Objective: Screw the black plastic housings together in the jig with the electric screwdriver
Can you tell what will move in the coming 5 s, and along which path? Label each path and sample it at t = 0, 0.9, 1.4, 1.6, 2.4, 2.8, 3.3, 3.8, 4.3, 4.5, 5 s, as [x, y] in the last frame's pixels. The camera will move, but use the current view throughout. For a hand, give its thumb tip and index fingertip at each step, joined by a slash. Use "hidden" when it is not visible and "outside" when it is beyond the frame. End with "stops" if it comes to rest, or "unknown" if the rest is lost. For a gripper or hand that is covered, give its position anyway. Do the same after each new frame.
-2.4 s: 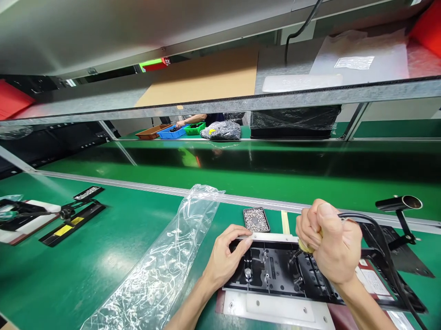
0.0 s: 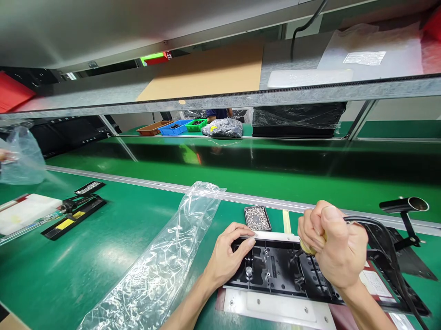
right hand: [324, 202]/[326, 238] [323, 203]/[324, 238] [321, 204]/[325, 239] [320, 203]/[323, 239] [319, 201]/[323, 235] [321, 200]/[324, 233] [322, 199]/[325, 234] [316, 199]/[321, 231] [315, 198]/[319, 229] stops

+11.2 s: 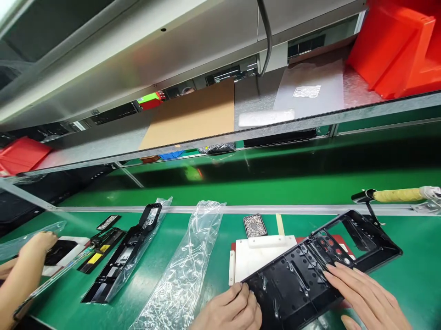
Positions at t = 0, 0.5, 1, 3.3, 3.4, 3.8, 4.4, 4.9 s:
yellow-handled corded tool: [396, 195] [396, 195] [396, 195] [395, 195] [396, 196] [360, 201] [286, 211] [276, 224]
black plastic housing: [314, 272] [311, 278] [310, 279] [300, 264] stops
left hand: [254, 309]/[259, 303] [255, 318]/[255, 313] [261, 326]/[261, 321] [246, 268]/[257, 265] [244, 269]/[259, 262] [239, 261]/[253, 256] [251, 268]/[262, 257] [257, 267]/[267, 254]

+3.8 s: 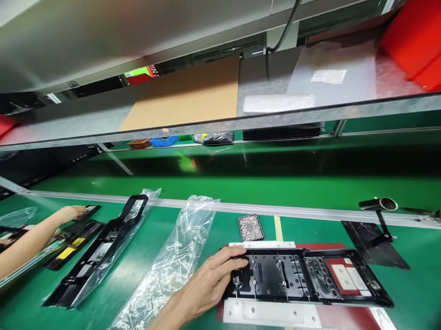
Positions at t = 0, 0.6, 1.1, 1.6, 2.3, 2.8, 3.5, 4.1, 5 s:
yellow-handled corded tool: [390, 214] [295, 224] [277, 236] [271, 238] [260, 241] [252, 241] stops
left hand: [232, 269]/[249, 263] [246, 278]/[258, 266] [252, 277]/[264, 263] [253, 277]/[264, 262] [256, 284]/[267, 269] [258, 281]/[268, 270] [256, 283]/[263, 276] [256, 280]/[265, 275] [259, 282]/[264, 273]

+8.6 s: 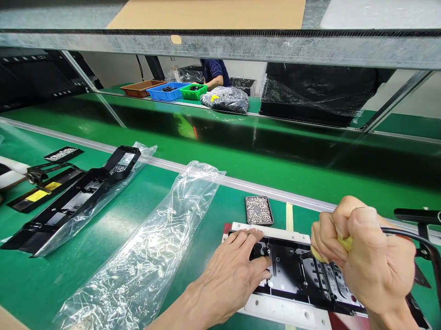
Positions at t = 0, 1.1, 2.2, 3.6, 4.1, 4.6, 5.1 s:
yellow-handled corded tool: [321, 252] [321, 252] [321, 252] [343, 254] [339, 256] [331, 259] [325, 259]
right hand: [352, 202]/[347, 243] [351, 206]/[347, 243] [350, 210]/[346, 244] [392, 211]/[388, 255] [394, 211]/[385, 260] [385, 215]/[378, 266] [369, 221]/[371, 271]

